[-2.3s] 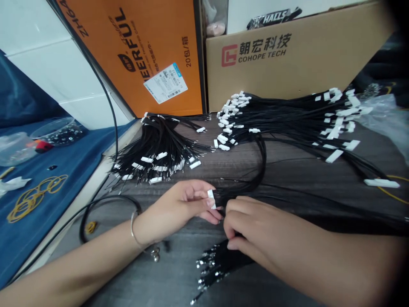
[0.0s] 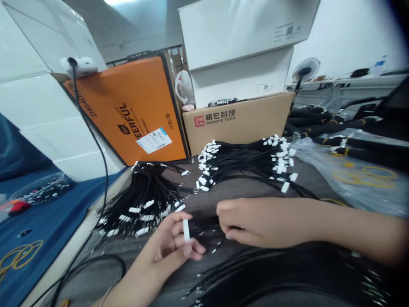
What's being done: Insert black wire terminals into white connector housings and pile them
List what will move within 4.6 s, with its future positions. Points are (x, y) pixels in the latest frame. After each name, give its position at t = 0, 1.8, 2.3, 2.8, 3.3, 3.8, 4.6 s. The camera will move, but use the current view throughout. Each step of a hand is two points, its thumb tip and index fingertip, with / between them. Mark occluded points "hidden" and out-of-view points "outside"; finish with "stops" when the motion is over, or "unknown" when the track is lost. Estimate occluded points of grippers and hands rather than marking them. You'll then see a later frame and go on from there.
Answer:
black wire harness with white connectors: (194, 228) (196, 238) (201, 242) (201, 246) (200, 241) (203, 240) (202, 235)
black wire with metal terminals: (220, 226) hidden (212, 235) (207, 235) (205, 234) (208, 238) hidden
left hand: (195, 240)/(194, 220) (198, 243)/(199, 232) (203, 247)/(205, 235) (205, 251)/(211, 242) (203, 245)/(202, 227) (204, 247)/(201, 238) (201, 242)/(200, 232)

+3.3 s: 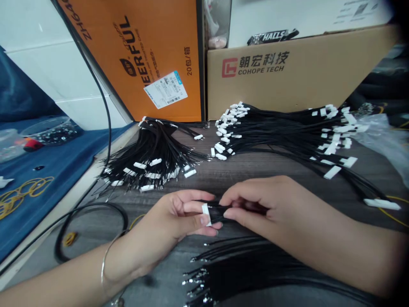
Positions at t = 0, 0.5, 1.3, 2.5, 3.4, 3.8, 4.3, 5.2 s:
black wire harness with white connectors: (213, 213) (215, 211) (216, 207) (203, 199) (208, 202) stops
left hand: (217, 219)/(215, 198) (216, 220)/(214, 209) (216, 215)/(214, 203) (203, 206)/(202, 191) (206, 207)/(207, 195) stops
right hand: (229, 206)/(227, 216) (234, 208)/(230, 217) (241, 210)/(237, 208) (239, 245)/(234, 230) unknown

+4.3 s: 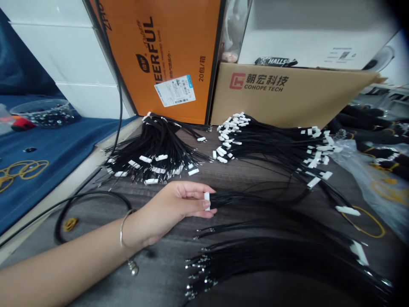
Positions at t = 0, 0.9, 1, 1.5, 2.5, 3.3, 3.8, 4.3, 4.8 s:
black wire with metal terminals: (224, 224) (225, 231) (225, 226) (228, 213) (218, 206) (221, 201) (221, 202) (221, 207) (220, 207)
left hand: (215, 205)/(216, 193) (214, 203)/(213, 193) (215, 204)/(213, 193) (215, 204)/(213, 193) (218, 209)/(217, 198) (217, 202)/(216, 191) (218, 206)/(217, 198) (217, 211)/(219, 203) (217, 211)/(218, 203)

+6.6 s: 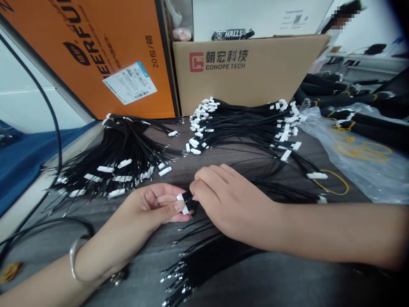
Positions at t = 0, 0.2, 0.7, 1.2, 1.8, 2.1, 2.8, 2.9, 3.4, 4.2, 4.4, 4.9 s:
black wire with metal terminals: (192, 198) (204, 171) (194, 202) hidden hidden hidden hidden hidden hidden hidden hidden hidden
black wire with metal terminals: hidden hidden (199, 221) (199, 221) (199, 210) (205, 201) (209, 201) (209, 201) (208, 199) (209, 202) (208, 199) (205, 203)
right hand: (204, 195)/(199, 196) (209, 179)/(208, 183) (203, 201)/(202, 206) (196, 219)/(198, 211) (209, 208)/(211, 215) (210, 203)/(213, 211) (213, 204)/(219, 212) (213, 204)/(220, 212) (211, 201)/(217, 210) (214, 205)/(221, 214) (213, 203)/(220, 212) (209, 206)/(214, 215)

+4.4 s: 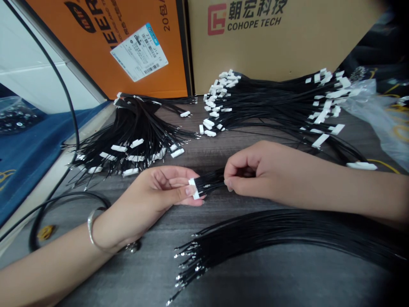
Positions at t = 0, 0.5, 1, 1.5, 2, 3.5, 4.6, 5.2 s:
black wire with metal terminals: (224, 182) (220, 187) (218, 183) (218, 185) (220, 187) (213, 188) hidden hidden
black wire with metal terminals: hidden hidden hidden hidden hidden (214, 225) (214, 228) (213, 184)
right hand: (231, 187)/(238, 197) (226, 190)/(231, 200) (227, 183)/(228, 191) (224, 186)/(229, 197) (226, 189)/(233, 200) (217, 191)/(225, 201) (215, 223)/(220, 227) (219, 185)/(222, 191)

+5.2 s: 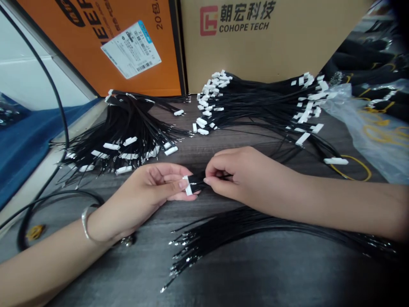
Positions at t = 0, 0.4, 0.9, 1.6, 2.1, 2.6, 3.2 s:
black wire with metal terminals: (204, 180) (205, 181) (205, 182) (200, 183) (198, 183) (199, 185) (195, 185)
right hand: (210, 180)/(213, 186) (210, 182)/(214, 188) (207, 180)/(211, 190) (204, 183)/(204, 185) (204, 183)/(207, 186) (206, 185)/(208, 187) (199, 184)/(204, 185)

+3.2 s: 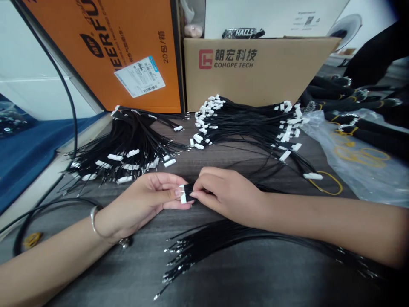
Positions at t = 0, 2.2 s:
black wire harness with white connectors: (189, 193) (231, 132)
left hand: (186, 192)/(189, 188) (140, 93)/(135, 88)
right hand: (195, 194)/(199, 196) (225, 142)/(219, 132)

